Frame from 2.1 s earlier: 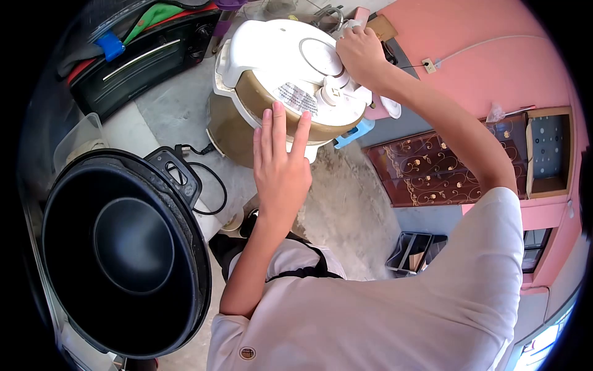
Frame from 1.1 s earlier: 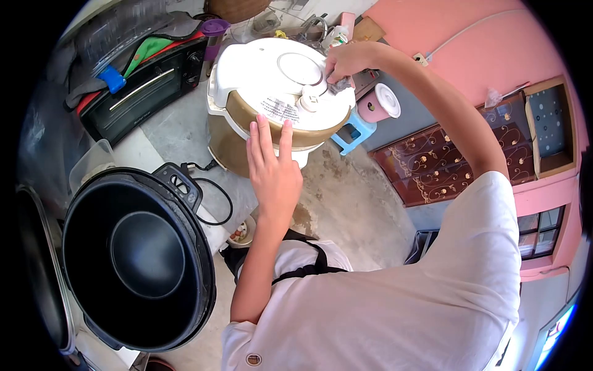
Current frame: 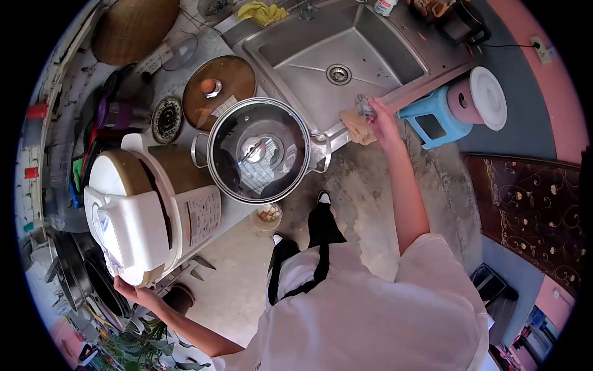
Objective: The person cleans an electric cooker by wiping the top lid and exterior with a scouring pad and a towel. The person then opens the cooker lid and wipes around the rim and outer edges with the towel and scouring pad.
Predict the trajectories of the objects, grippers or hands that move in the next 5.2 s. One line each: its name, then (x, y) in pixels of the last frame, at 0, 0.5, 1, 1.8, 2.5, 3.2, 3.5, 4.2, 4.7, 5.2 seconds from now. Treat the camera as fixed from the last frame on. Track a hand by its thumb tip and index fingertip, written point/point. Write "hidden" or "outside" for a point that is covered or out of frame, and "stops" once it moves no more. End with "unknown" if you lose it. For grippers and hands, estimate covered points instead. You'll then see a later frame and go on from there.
grey scouring pad: (365, 106) (342, 125) (317, 162) stops
peach towel: (357, 127) (357, 127) (379, 104) (108, 246) (140, 183) (141, 247) (195, 264) (161, 265) (144, 280) (101, 290)
left hand: (125, 274)/(117, 273) (124, 278)/(115, 274) (137, 275)/(116, 266) (139, 284)/(117, 270) (141, 284)/(116, 268) (144, 280)/(119, 265) (141, 279)/(118, 263) (143, 283)/(119, 267) (135, 281)/(109, 265) (120, 298)/(102, 281)
right hand: (372, 99)/(367, 99) (339, 141)/(339, 124) (390, 87)/(387, 87) (116, 253)/(104, 237) (104, 153)/(112, 143) (158, 275)/(151, 264) (197, 262)/(173, 216) (155, 271)/(151, 245) (142, 277)/(128, 278) (105, 286)/(86, 281)

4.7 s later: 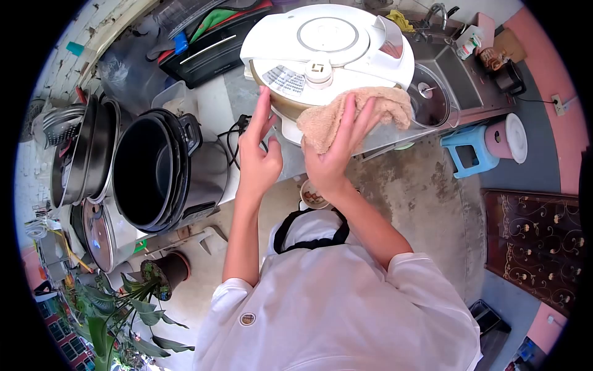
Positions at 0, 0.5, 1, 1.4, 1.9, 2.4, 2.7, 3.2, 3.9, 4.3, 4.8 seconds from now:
peach towel: (350, 116) (308, 69) (291, 112) (394, 74) (360, 89) (409, 116) (264, 107) (259, 86) (237, 39) (248, 31) (245, 60)
left hand: (270, 140)/(265, 88) (266, 130)/(251, 89) (259, 126)/(266, 96) (287, 156)/(280, 115) (290, 132)/(302, 119) (256, 153)/(272, 143) (230, 170)/(246, 156) (223, 185)/(237, 174) (219, 191)/(229, 178) (235, 48)/(245, 22) (271, 67)/(270, 45)
right hand: (310, 128)/(351, 93) (305, 75)/(295, 39) (295, 142)/(300, 119) (395, 75)/(418, 43) (349, 112)/(348, 81) (394, 123)/(396, 103) (258, 118)/(248, 103) (270, 90)/(265, 76) (219, 2)/outside outside/(206, 1) (403, 14)/(389, 4)

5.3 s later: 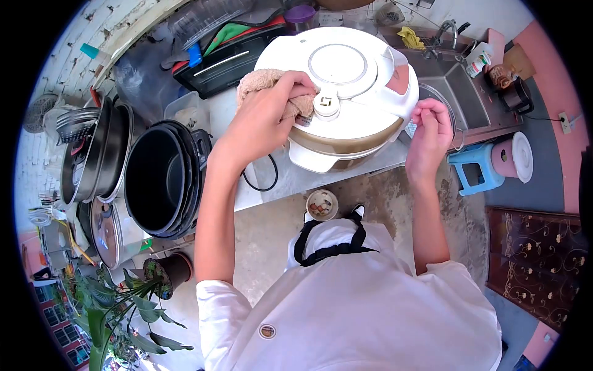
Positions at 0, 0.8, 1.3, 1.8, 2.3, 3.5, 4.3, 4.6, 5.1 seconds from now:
peach towel: (271, 93) (253, 88) (258, 94) (260, 100) (261, 103) (291, 62) (290, 27) (329, 25) (319, 32)
left hand: (290, 110)/(308, 84) (266, 92)/(279, 54) (290, 111)/(304, 67) (276, 109)/(295, 70) (283, 117)/(308, 83) (319, 125)/(324, 105) (316, 114)/(320, 103) (293, 90)/(306, 103) (292, 93)/(304, 105)
right hand: (424, 107)/(419, 102) (403, 106)/(399, 105) (403, 104)/(397, 102) (400, 107)/(396, 104) (398, 109)/(393, 107) (298, 82)/(271, 62) (291, 39)/(280, 28) (331, 33)/(322, 25) (308, 33)/(294, 27)

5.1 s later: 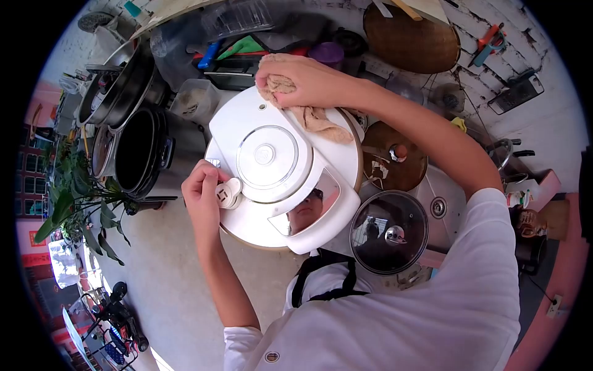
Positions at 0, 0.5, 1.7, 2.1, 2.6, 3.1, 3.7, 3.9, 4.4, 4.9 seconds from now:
peach towel: (295, 100) (356, 162) (299, 199) (297, 194) (274, 186) (270, 197) (284, 173) (255, 92) (331, 161) (349, 111)
left hand: (214, 168)/(221, 182) (209, 166)/(219, 178) (211, 163)/(222, 174) (216, 172)/(226, 179) (224, 180)/(225, 185) (220, 177)/(224, 183) (218, 181)/(219, 181) stops
right hand: (278, 99)/(266, 86) (369, 179)/(357, 176) (289, 223)/(272, 217) (279, 237)/(267, 78) (287, 205)/(258, 172) (277, 211)/(263, 178) (301, 193)/(261, 169) (282, 84)/(212, 68) (322, 175)/(327, 134) (334, 116)/(333, 68)

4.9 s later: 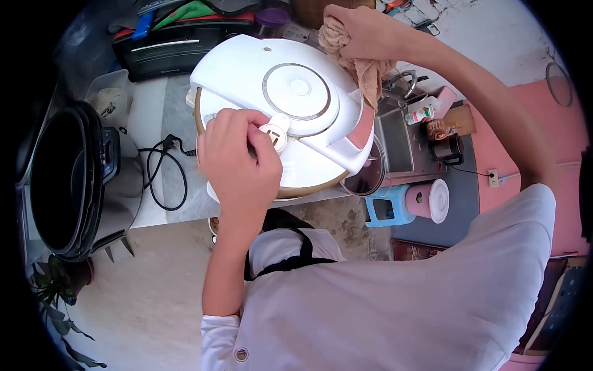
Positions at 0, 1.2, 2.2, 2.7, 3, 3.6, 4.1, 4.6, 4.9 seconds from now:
peach towel: (350, 51) (290, 87) (317, 90) (168, 297) (171, 308) (178, 337) (242, 354) (329, 312) (321, 316)
left hand: (249, 131)/(259, 125) (257, 131)/(266, 125) (193, 132)/(205, 131) (124, 299)/(144, 256) (129, 299)/(144, 280) (138, 344)/(147, 322) (209, 366)/(217, 344) (322, 303)/(335, 292) (314, 318)/(322, 295)
right hand: (339, 55)/(329, 20) (272, 94)/(287, 67) (304, 89)/(316, 51) (204, 336)/(182, 294) (258, 198)/(271, 171) (258, 194)/(264, 184) (422, 247)/(415, 244) (440, 282)/(424, 269) (452, 287)/(431, 276)

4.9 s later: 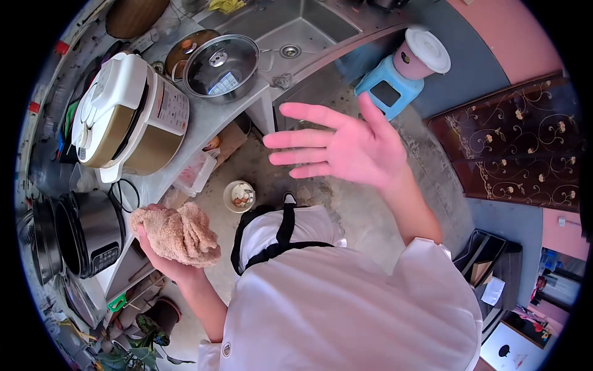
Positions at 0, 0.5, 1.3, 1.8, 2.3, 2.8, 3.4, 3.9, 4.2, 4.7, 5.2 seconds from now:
peach towel: (178, 234) (182, 258) (145, 163) (84, 149) (86, 152) (62, 157) (77, 159) (52, 155) (99, 69) (148, 40) (184, 44)
left hand: (137, 231)/(150, 208) (148, 258)/(155, 236) (121, 282)/(74, 248) unknown
right hand: (379, 88)/(292, 99) (306, 121)/(244, 89) (138, 158)/(146, 130) (88, 165)/(76, 128) (90, 168)/(83, 137) (66, 163)/(58, 149) (81, 166)/(77, 150) (59, 167)/(48, 149) (99, 76)/(94, 59) outside/(144, 17) outside/(185, 10)

